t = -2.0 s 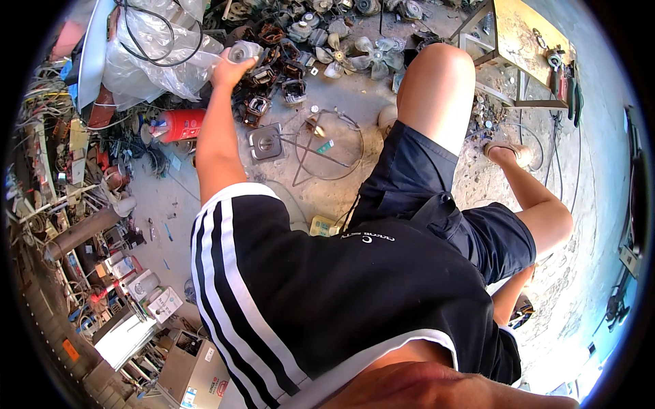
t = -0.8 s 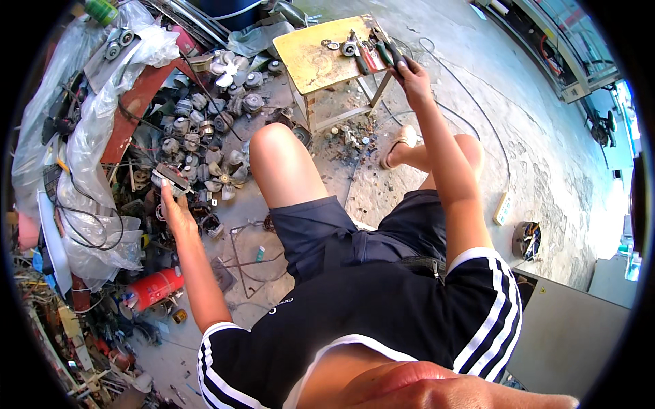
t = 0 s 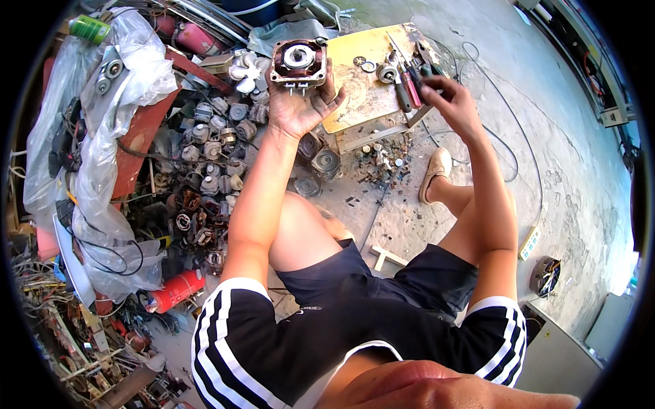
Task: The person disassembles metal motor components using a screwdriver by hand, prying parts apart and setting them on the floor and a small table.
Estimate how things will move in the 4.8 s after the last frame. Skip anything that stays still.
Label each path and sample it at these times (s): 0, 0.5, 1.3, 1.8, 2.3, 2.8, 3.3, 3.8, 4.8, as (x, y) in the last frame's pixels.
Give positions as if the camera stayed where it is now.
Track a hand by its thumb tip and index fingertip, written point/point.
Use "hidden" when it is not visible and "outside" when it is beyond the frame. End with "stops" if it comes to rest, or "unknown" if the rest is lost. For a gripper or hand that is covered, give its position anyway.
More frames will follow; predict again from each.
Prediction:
square metal electric motor: (299, 61) (300, 67) (317, 71) (334, 82) (332, 87) (316, 83) (338, 95) (346, 106) (349, 110)
ratchet wrench with dark green grip: (426, 63) hidden hidden hidden (421, 64) (442, 41) (430, 73) (397, 102) (389, 100)
left hand: (272, 65)/(328, 60) (263, 68)/(314, 55) (300, 73)/(318, 57) (355, 109)/(328, 66) (359, 110)/(317, 64) (323, 93)/(316, 63) (349, 110)/(341, 73) (365, 129)/(337, 80) (371, 140)/(343, 86)
right hand: (423, 92)/(421, 82) (493, 170)/(489, 174) (475, 155)/(483, 153) (405, 98)/(427, 95) (406, 84)/(413, 73) (458, 78)/(442, 70) (430, 104)/(422, 91) (403, 120)/(399, 99) (394, 128)/(397, 98)

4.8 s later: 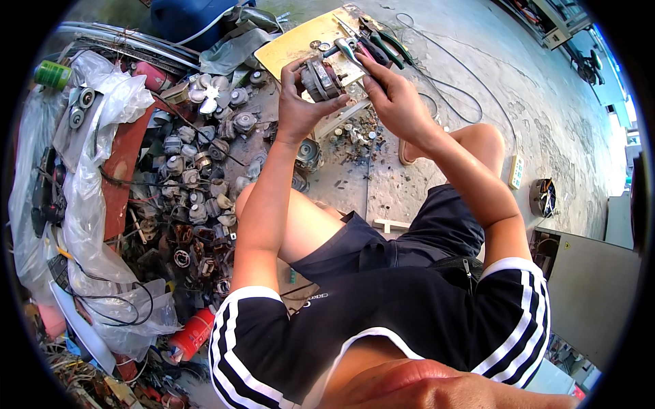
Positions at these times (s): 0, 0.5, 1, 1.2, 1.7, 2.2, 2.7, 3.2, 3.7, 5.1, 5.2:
square metal electric motor: (321, 80) (326, 80) (323, 69) (321, 63) (326, 68) (325, 66) (324, 66) (326, 66) (327, 65) (336, 64) (336, 65)
ratchet wrench with dark green grip: (355, 59) (358, 60) (354, 57) (352, 55) (386, 31) (399, 32) (376, 39) (403, 32) (384, 35) hidden hidden
red-handled nut driver: (361, 48) (361, 48) (361, 48) (361, 48) (361, 48) (361, 48) (363, 53) (369, 38) (354, 34) (272, 67) (269, 70)
left hand: (349, 99)/(310, 63) (351, 101)/(315, 61) (342, 87)/(313, 52) (339, 80)/(308, 47) (339, 83)/(313, 50) (340, 81)/(307, 48) (340, 81)/(298, 52) (341, 77)/(305, 58) (336, 62)/(307, 55) (260, 51)/(269, 50) (259, 55)/(266, 54)
right hand: (367, 79)/(361, 57) (370, 88)/(365, 60) (360, 68)/(352, 59) (356, 62)/(348, 55) (387, 37)/(382, 31) (381, 46)/(392, 48) (360, 68)/(374, 57) (378, 41)/(390, 47) (364, 50)/(371, 51) (312, 69)/(335, 44) (311, 70)/(338, 49)

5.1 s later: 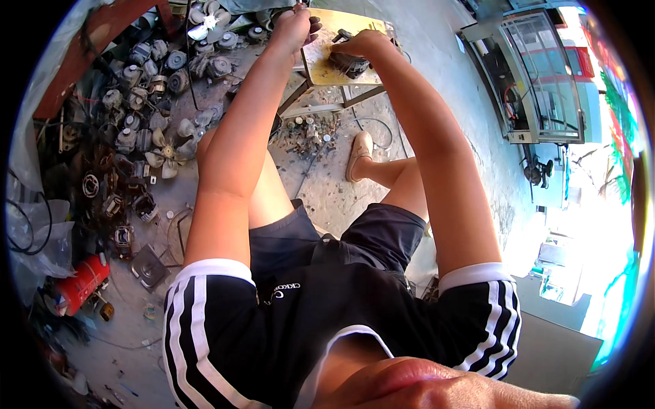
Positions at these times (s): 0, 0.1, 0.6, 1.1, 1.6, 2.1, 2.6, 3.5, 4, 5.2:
red-handled nut driver: (308, 29) (304, 29) (318, 46) (330, 54) (324, 57) (323, 44) (325, 42) (346, 42) (344, 39) (328, 41)
left hand: (308, 9)/(312, 14) (305, 11)/(308, 15) (310, 56)/(306, 60) (314, 72)/(308, 65) (312, 70)/(307, 63) (298, 50)/(306, 40) (300, 47)/(308, 39) (312, 48)/(335, 38) (326, 43)/(329, 36) (314, 45)/(315, 38)
right hand: (328, 53)/(358, 45) (329, 53)/(358, 50) (356, 68)/(361, 57) (357, 80)/(367, 59) (358, 76)/(362, 54) (359, 75)/(359, 53) (362, 74)/(359, 56) (367, 68)/(362, 52) (370, 59)/(363, 50) (374, 52)/(366, 47)

